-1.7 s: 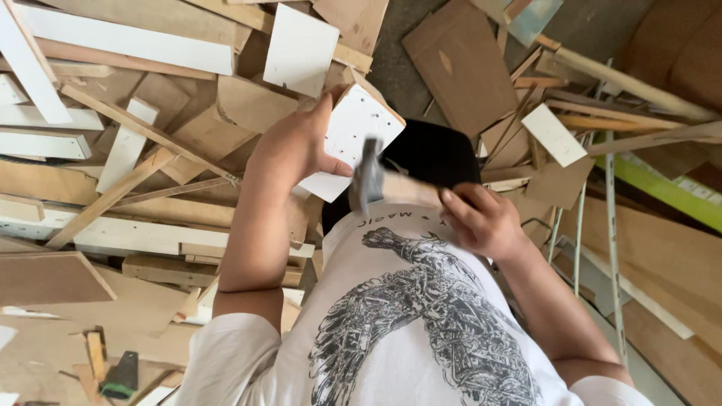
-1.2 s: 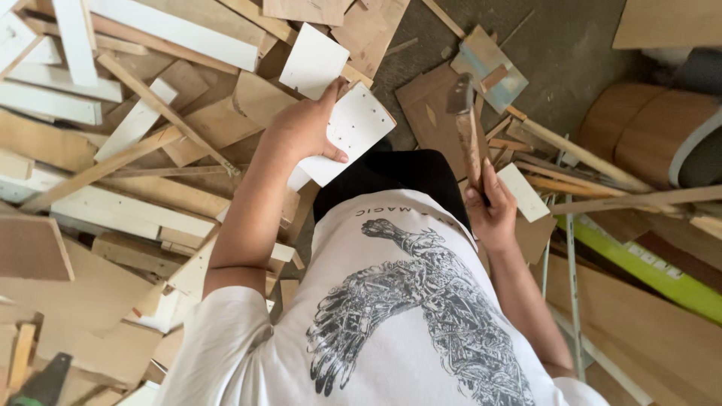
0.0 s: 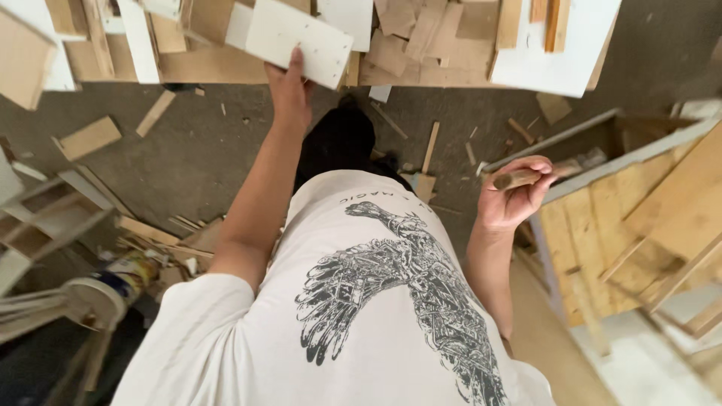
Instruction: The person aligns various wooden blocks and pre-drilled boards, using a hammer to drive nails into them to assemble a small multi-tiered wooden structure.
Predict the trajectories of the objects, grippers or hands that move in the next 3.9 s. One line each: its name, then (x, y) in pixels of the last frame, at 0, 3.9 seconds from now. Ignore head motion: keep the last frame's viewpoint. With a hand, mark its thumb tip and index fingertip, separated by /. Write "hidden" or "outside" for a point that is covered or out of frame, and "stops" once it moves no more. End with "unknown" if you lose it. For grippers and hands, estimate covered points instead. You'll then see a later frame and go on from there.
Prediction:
hammer with wooden handle: (541, 173) outside
right hand: (552, 178)/(548, 171) (380, 42)/outside

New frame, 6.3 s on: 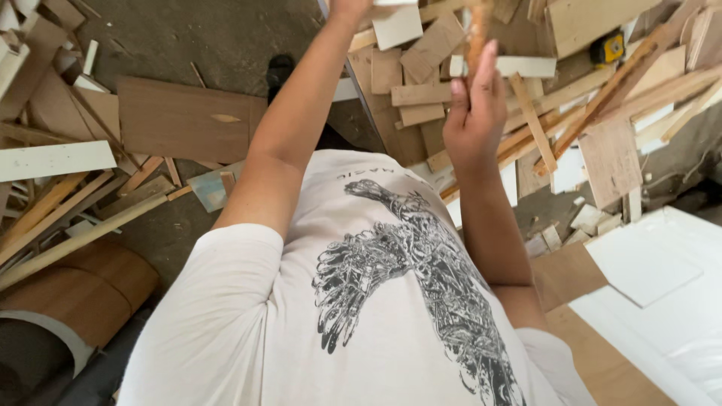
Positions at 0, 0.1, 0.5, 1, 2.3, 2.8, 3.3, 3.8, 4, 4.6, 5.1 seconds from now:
hammer with wooden handle: (478, 28) (468, 35) (500, 32) (544, 28) (567, 126) (636, 127) stops
multi-tiered white wooden structure: hidden hidden hidden (376, 9) outside outside outside outside outside outside outside
right hand: (462, 84)/(493, 51) (441, 94)/(465, 62) (454, 89)/(492, 56) (424, 109)/(431, 67) (478, 164)/(495, 140) (481, 152)/(505, 138) (486, 154)/(496, 145) (495, 137)/(503, 126) (500, 134)/(509, 122) (487, 112)/(500, 98) (433, 116)/(484, 85)

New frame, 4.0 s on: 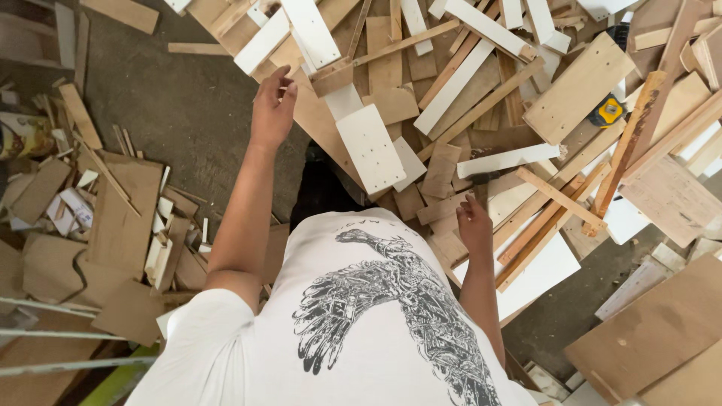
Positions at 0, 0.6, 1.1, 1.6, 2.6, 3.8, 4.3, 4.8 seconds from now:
multi-tiered white wooden structure: (342, 99) (342, 99) (327, 108) (373, 110) (316, 104) (311, 117) (400, 134) (363, 124)
small white notched square panel: (410, 165) (410, 165) (410, 165) (410, 165) (410, 165) (410, 165) (435, 166) (432, 189)
left hand: (293, 87)/(287, 68) (297, 106)/(306, 90) (301, 64)/(308, 59) (352, 99)/(352, 74) (306, 101)/(300, 60) (299, 114)/(291, 78) (383, 153)/(389, 127) (356, 161)/(343, 147)
right hand: (459, 208)/(467, 196) (430, 193)/(441, 179) (373, 205)/(414, 172) (374, 192)/(414, 153) (392, 175)/(407, 161) (375, 150)/(374, 148) (401, 171)/(428, 142) (371, 194)/(402, 156)

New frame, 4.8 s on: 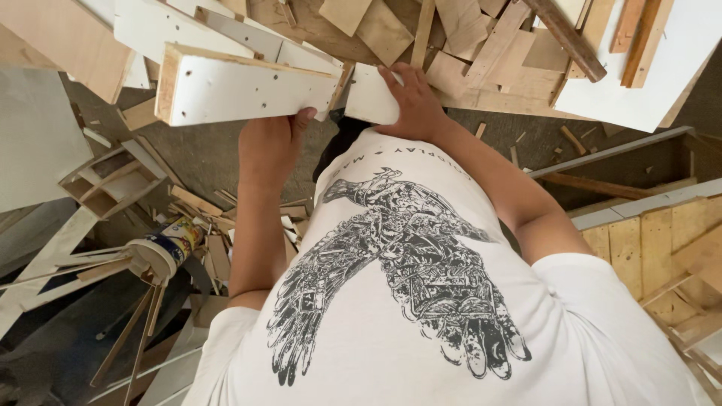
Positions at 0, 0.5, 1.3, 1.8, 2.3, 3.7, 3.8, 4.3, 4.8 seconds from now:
multi-tiered white wooden structure: (231, 73) (246, 86) (268, 66) (368, 25) (378, 33) (366, 33) (363, 32) (340, 33) (317, 46)
small white notched square panel: (373, 95) (403, 97) (366, 95) (335, 120) (340, 134) (327, 129) (327, 128) (328, 120) (332, 104)
left hand: (311, 110)/(295, 103) (333, 107)/(325, 109) (317, 120)/(321, 122) (363, 116)/(369, 93) (374, 118)/(377, 86) (373, 113)/(376, 93) (371, 115)/(375, 97) (371, 112)/(374, 97) (369, 112)/(371, 101)
right hand: (377, 130)/(384, 68) (378, 132)/(382, 74) (387, 127)/(392, 70) (399, 125)/(413, 65) (399, 130)/(416, 74) (394, 128)/(404, 69) (395, 128)/(403, 69) (396, 125)/(407, 67) (398, 123)/(411, 62)

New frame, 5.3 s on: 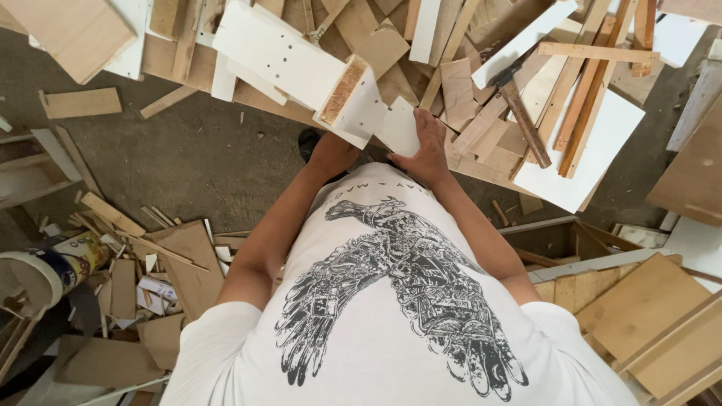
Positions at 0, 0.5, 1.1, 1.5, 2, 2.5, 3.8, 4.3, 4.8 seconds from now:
multi-tiered white wooden structure: (305, 73) (287, 81) (276, 85) (272, 79) (300, 73) (368, 71) (357, 58) (328, 59) (302, 61)
small white notched square panel: (398, 126) (397, 128) (397, 126) (395, 127) (394, 125) (400, 142) (352, 108) (356, 103) (348, 102)
left hand: (360, 146)/(362, 131) (353, 149)/(354, 138) (352, 149)/(349, 138) (350, 150)/(349, 137) (331, 133)/(331, 114) (350, 106)/(341, 83) (324, 85)/(327, 76) (314, 89)/(316, 78) (300, 93)/(299, 81)
right hand: (393, 158)/(418, 111) (391, 158)/(416, 111) (391, 156)/(418, 109) (390, 157)/(417, 110) (390, 158)/(413, 108) (390, 161)/(409, 115) (351, 133)/(356, 82) (346, 109)/(354, 88) (349, 116)/(356, 90)

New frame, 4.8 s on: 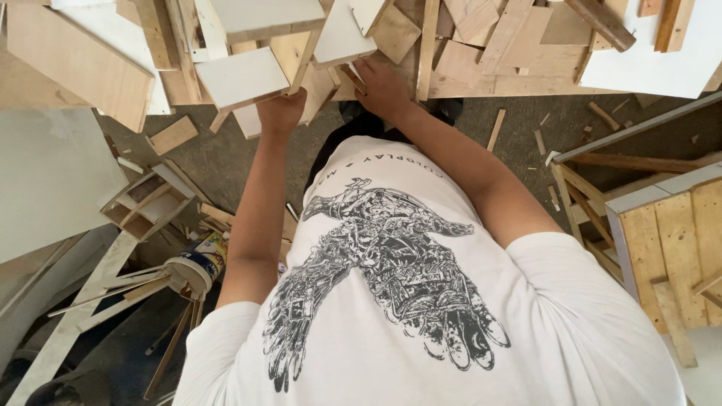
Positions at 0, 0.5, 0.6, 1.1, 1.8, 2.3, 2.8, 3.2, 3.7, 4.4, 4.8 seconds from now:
multi-tiered white wooden structure: (288, 56) (317, 67) (320, 67) (331, 64) (339, 70) (337, 65) (314, 56) (294, 55) (288, 59) (320, 79) (322, 78)
small white notched square panel: (352, 77) (350, 85) (352, 82) (352, 85) (352, 86) (351, 86) (353, 73) (340, 62) (337, 53) (362, 49) (348, 57)
left hand: (296, 89)/(293, 76) (321, 97)/(316, 84) (323, 95)/(318, 81) (329, 90)/(326, 81) (334, 89)/(333, 83) (336, 88)/(333, 81) (322, 86)/(314, 77) (309, 84)/(301, 77) (317, 83)/(308, 78) (309, 78)/(312, 64) (307, 66)/(316, 62)
right hand: (358, 91)/(355, 62) (347, 97)/(354, 86) (345, 99)/(351, 81) (343, 86)/(346, 69) (350, 88)/(347, 80) (355, 84)/(349, 72) (354, 99)/(355, 63) (354, 90)/(345, 57) (345, 81)/(340, 47) (359, 76)/(346, 58) (360, 79)/(348, 58)

